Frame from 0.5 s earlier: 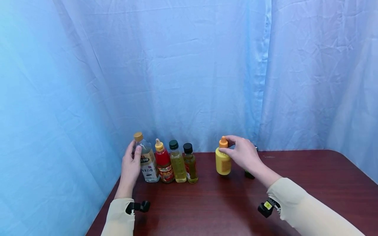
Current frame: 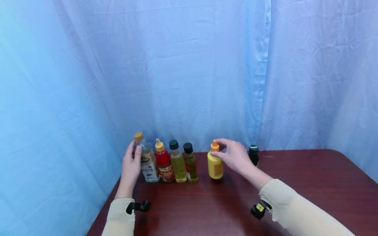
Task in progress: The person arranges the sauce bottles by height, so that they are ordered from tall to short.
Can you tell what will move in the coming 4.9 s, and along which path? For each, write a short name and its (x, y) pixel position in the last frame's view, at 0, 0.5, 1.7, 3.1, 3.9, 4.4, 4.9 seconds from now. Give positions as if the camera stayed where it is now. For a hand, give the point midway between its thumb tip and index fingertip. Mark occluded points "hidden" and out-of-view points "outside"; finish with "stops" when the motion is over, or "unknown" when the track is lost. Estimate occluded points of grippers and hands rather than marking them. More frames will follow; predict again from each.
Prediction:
yellow squeeze bottle with orange cap: (216, 163) (210, 166) (205, 169) stops
right hand: (215, 147) (209, 149) (203, 153) (208, 152) (229, 145) (244, 143) (250, 145)

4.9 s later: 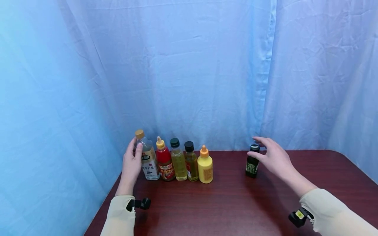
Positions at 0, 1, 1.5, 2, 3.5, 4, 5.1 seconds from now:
small dark green bottle: (253, 162) (252, 162) (252, 162) (253, 161) (228, 163) (221, 167) (219, 167)
right hand: (251, 144) (253, 149) (254, 149) (254, 149) (230, 151) (222, 154) (220, 154)

